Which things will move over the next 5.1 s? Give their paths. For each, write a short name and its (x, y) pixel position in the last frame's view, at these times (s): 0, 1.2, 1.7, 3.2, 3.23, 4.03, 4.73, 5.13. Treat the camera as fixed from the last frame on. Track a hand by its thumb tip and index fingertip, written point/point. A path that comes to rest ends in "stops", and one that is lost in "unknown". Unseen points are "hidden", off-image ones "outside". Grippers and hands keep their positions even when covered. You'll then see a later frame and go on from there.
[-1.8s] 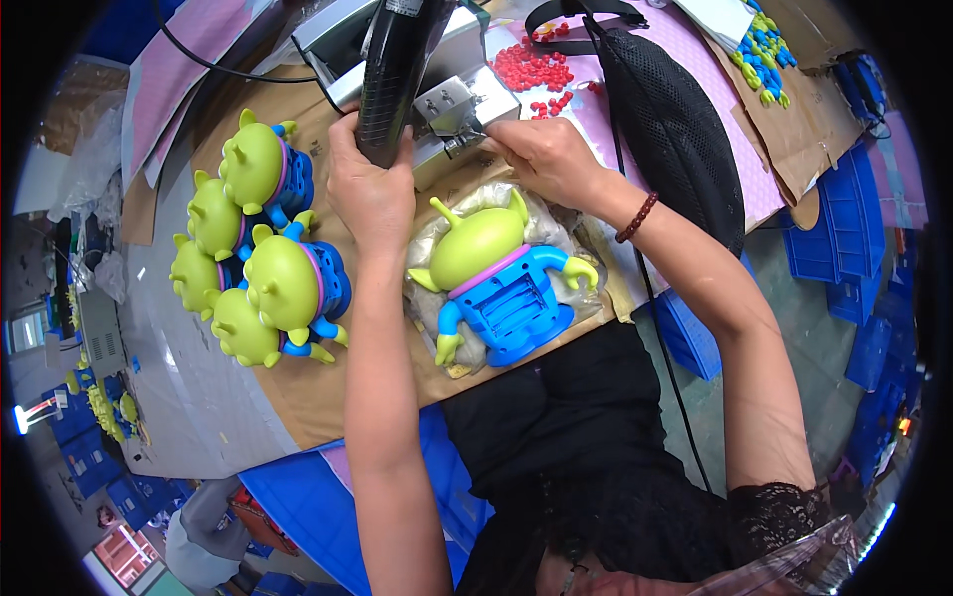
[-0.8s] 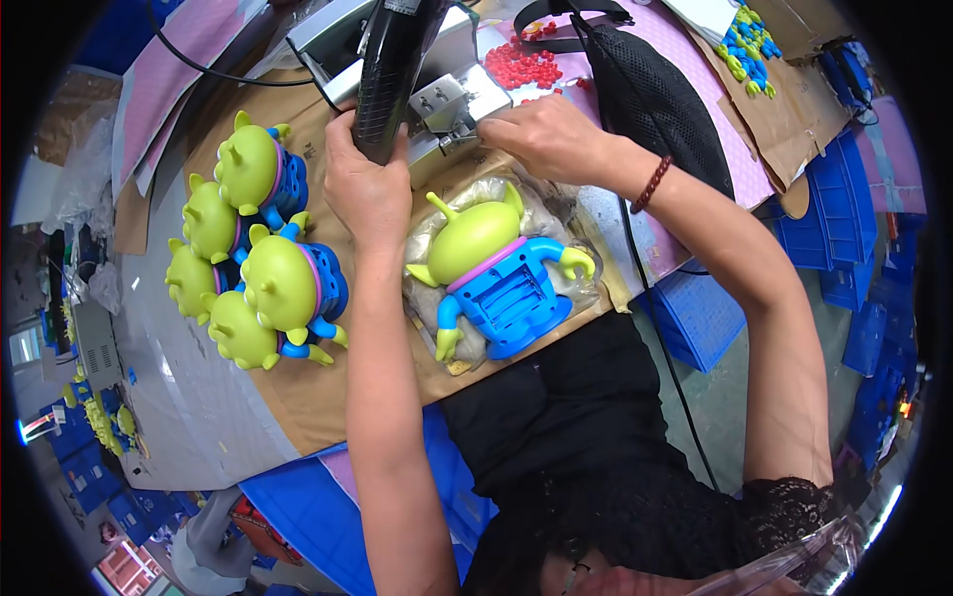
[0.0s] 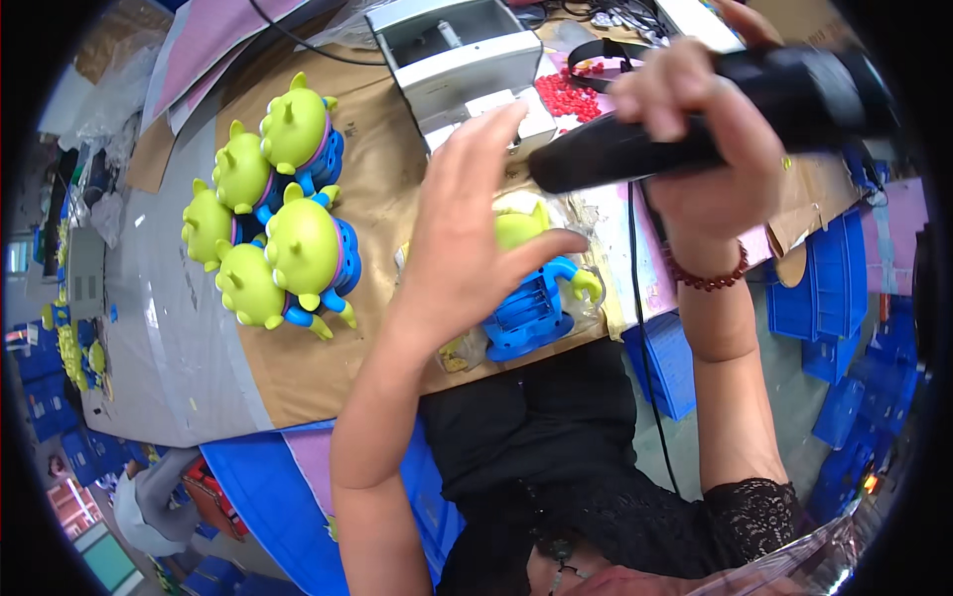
black electric screwdriver: (715, 116) outside (654, 46) (618, 3) (615, 2) (643, 6) (701, 23) (754, 67)
left hand: (556, 216)/(509, 119) (519, 308)/(486, 261) (514, 304)/(483, 258) (512, 302)/(485, 255) (512, 302)/(485, 255) (504, 296)/(472, 257) (511, 154)/(507, 157) (504, 160)/(499, 160)
right hand: (733, 107)/outside (479, 57)/(473, 41) (505, 90)/(520, 15) (485, 60)/outside (482, 61)/outside (518, 52)/outside (582, 38)/(581, 43) (671, 56)/outside

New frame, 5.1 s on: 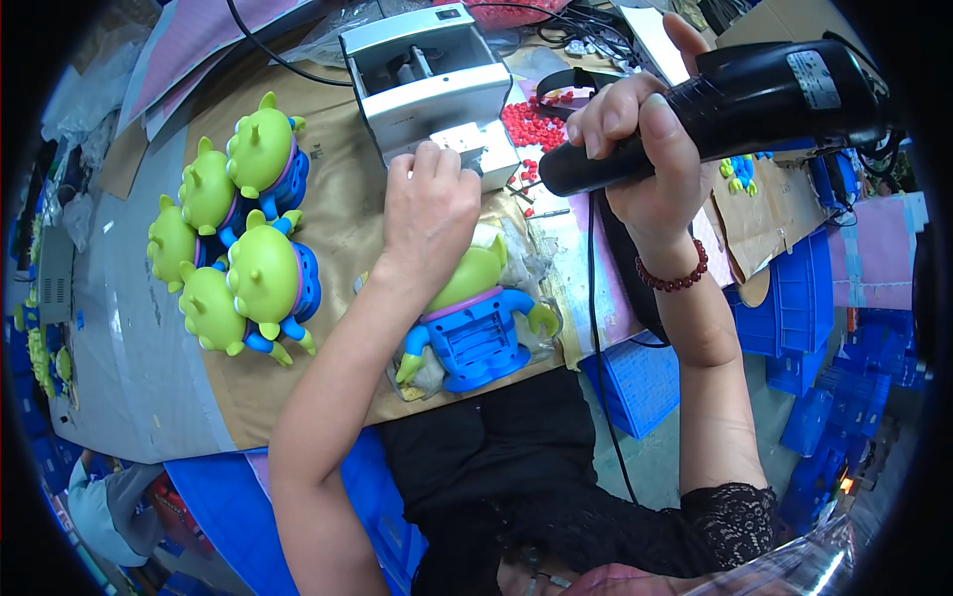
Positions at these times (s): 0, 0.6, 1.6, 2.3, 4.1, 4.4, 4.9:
black electric screwdriver: (722, 112) (743, 145) (561, 17) (589, 50) (593, 332) (607, 309) (508, 381)
left hand: (466, 193)/(460, 193) (438, 202)/(440, 201) (400, 264)/(388, 249) (398, 228)/(394, 218) (423, 244)/(431, 232) (427, 246)/(436, 233) (423, 243)/(427, 236)
right hand: (637, 102)/(651, 17) (691, 148)/(695, 36) (462, 49)/(461, 71) (505, 75)/(477, 13) (561, 386)/(568, 316) (597, 392)/(629, 257) (530, 459)/(478, 298)

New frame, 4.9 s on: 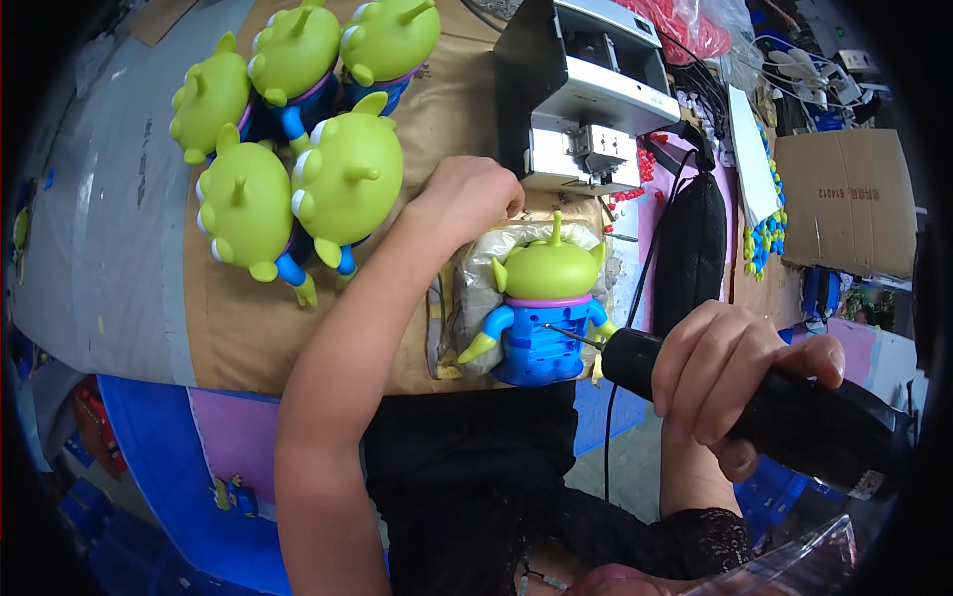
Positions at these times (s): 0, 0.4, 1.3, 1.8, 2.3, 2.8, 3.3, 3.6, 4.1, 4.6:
black electric screwdriver: (767, 410) (716, 395) (739, 385) (731, 465) (735, 481) (717, 497) (683, 500) (684, 496) (686, 474) (724, 479)
left hand: (502, 217)/(505, 210) (495, 215)/(503, 210) (502, 211)/(510, 202) (507, 198)/(505, 167) (523, 396)/(531, 384) (522, 403)/(515, 334) (492, 377)/(492, 315) (489, 375)/(491, 312) (495, 375)/(493, 313) (524, 393)/(518, 382)
right hand: (708, 471)/(849, 369) (642, 451)/(758, 367) (668, 436)/(797, 317) (667, 507)/(777, 430) (674, 527)/(791, 457) (654, 529)/(766, 485) (605, 507)/(677, 490) (598, 502)/(666, 494) (614, 499)/(702, 458) (680, 528)/(808, 468)

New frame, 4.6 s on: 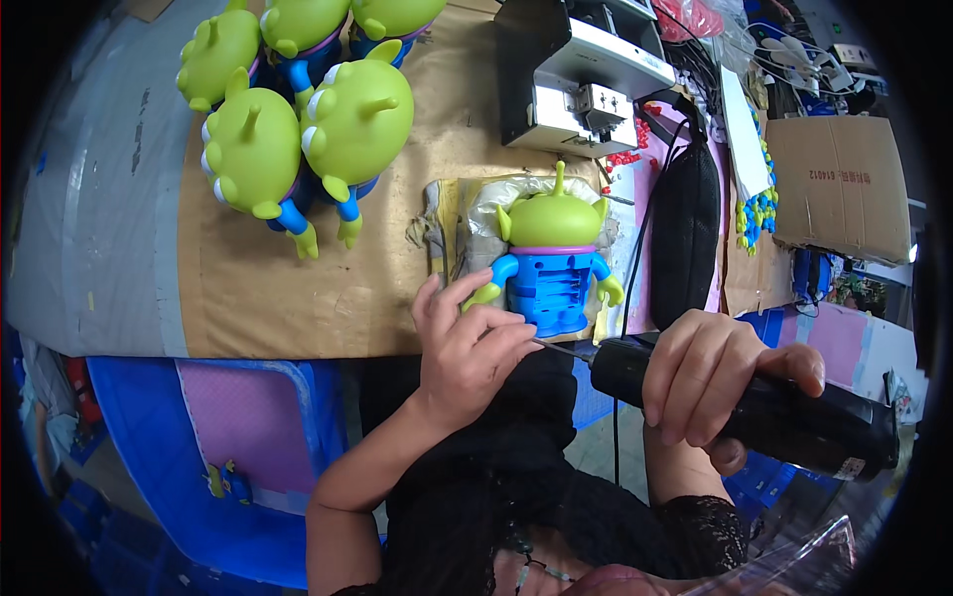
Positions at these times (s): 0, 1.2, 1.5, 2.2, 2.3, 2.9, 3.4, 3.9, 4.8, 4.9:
black electric screwdriver: (752, 405) (706, 431) (710, 435) (719, 63) (762, 98) (780, 389) (761, 403) (855, 347) (811, 201) (827, 240)
green and blue alien toy: (552, 256) (552, 256) (552, 256) (552, 256) (552, 256) (552, 256) (552, 256) (567, 268) (162, 98) (168, 71)
left hand: (530, 348)/(524, 335) (524, 324)/(496, 265) (532, 332)/(490, 263) (517, 330)/(479, 267) stops
right hand: (708, 468)/(835, 380) (615, 456)/(692, 418) (603, 448)/(678, 411) (696, 44)/(681, 26) (738, 85)/(724, 38) (696, 422)/(766, 345) (673, 412)/(752, 370) (846, 377)/(884, 256) (835, 219)/(839, 141) (828, 243)/(818, 177)

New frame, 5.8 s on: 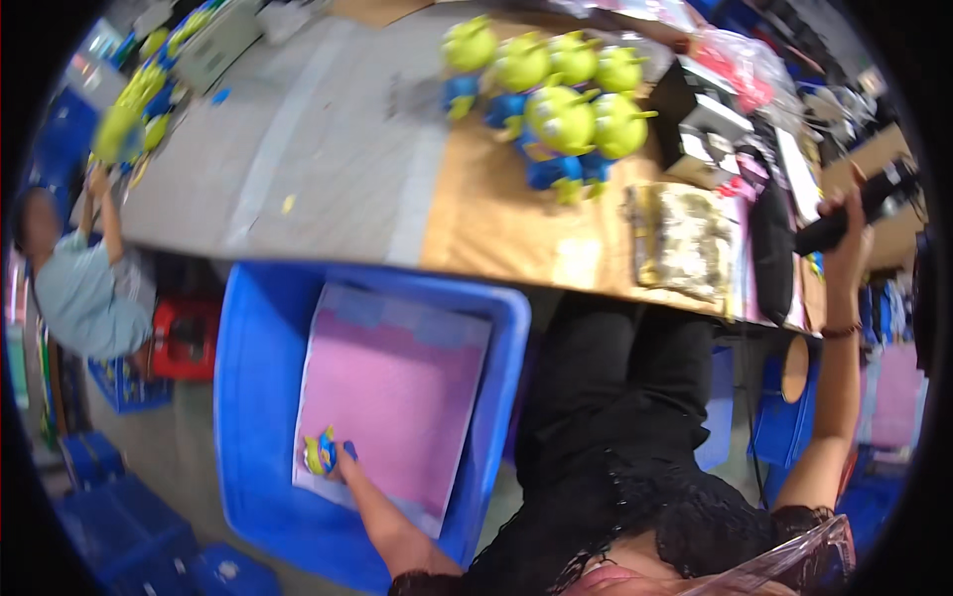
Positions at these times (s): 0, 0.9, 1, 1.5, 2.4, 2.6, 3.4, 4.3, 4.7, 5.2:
black electric screwdriver: (856, 209) (768, 102) (765, 104) (839, 191) (837, 180) (811, 125) (827, 157) (804, 214) (809, 120) (804, 145)
green and blue alien toy: (558, 134) (558, 134) (558, 134) (572, 150) (470, 168) (376, 115) (401, 52) (413, 53) stops
green and blue alien toy: (614, 131) (614, 131) (614, 131) (599, 121) (466, 133) (350, 102) (380, 58) (388, 54) stops
green and blue alien toy: (326, 454) (709, 236) stops
pink-faced cardboard divider sheet: (392, 402) (392, 402) (392, 402) (392, 402) (392, 402) (392, 402) (392, 402) (392, 402) (372, 392) (361, 401)
left hand: (337, 441)/(334, 461) (690, 254)/(694, 261) (670, 279)/(671, 283) (559, 186)/(515, 166) (470, 210)/(435, 209) (379, 154)/(351, 160) (397, 115)/(368, 99) (441, 393)/(418, 378) (432, 391)/(409, 381) (407, 460)/(388, 452)
right hand: (851, 194)/(846, 170) (749, 97)/(748, 80) (751, 100)/(745, 87) (822, 193)/(801, 146) (800, 184)/(805, 146) (780, 121)/(785, 94) (806, 161)/(783, 117) (743, 228)/(757, 177) (778, 113)/(776, 110) (787, 138)/(783, 128)

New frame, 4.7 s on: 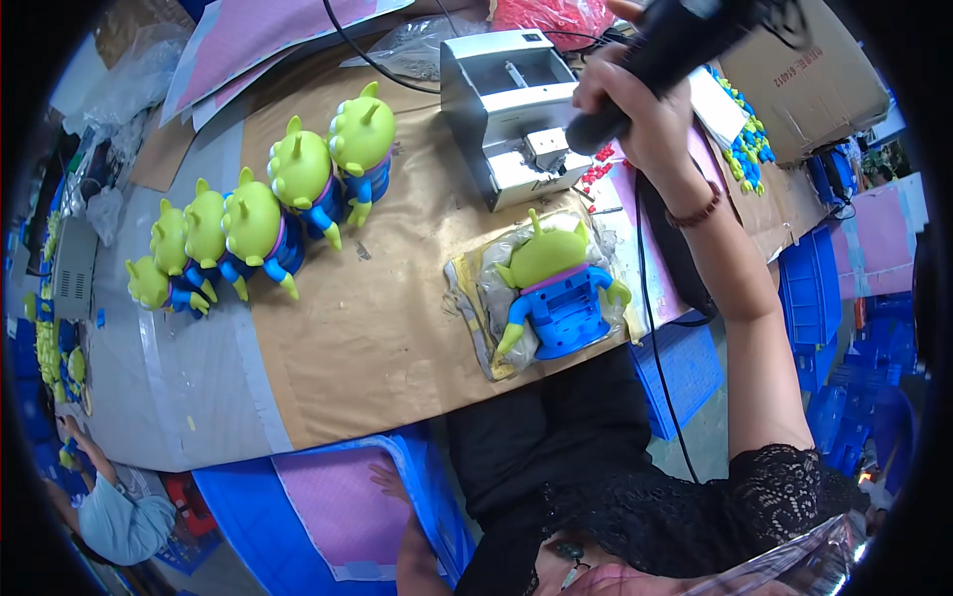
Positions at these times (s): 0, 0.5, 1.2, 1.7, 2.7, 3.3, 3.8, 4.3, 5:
black electric screwdriver: (667, 52) (670, 101) (755, 293) (760, 47) (690, 36) (658, 54) (693, 29) (685, 48) (762, 209)
pink-faced cardboard divider sheet: (343, 511) (351, 521) (297, 563) (105, 545) outside outside outside stops
left hand: (395, 473)/(374, 472) (405, 538)/(389, 536) (306, 594)/(301, 591) unknown
right hand: (599, 70)/(594, 62) (629, 109)/(620, 87) (668, 351)/(696, 259) (663, 18)/outside (708, 96)/outside (577, 96)/(570, 38) (629, 45)/outside (598, 70)/(606, 22) (698, 254)/(671, 156)

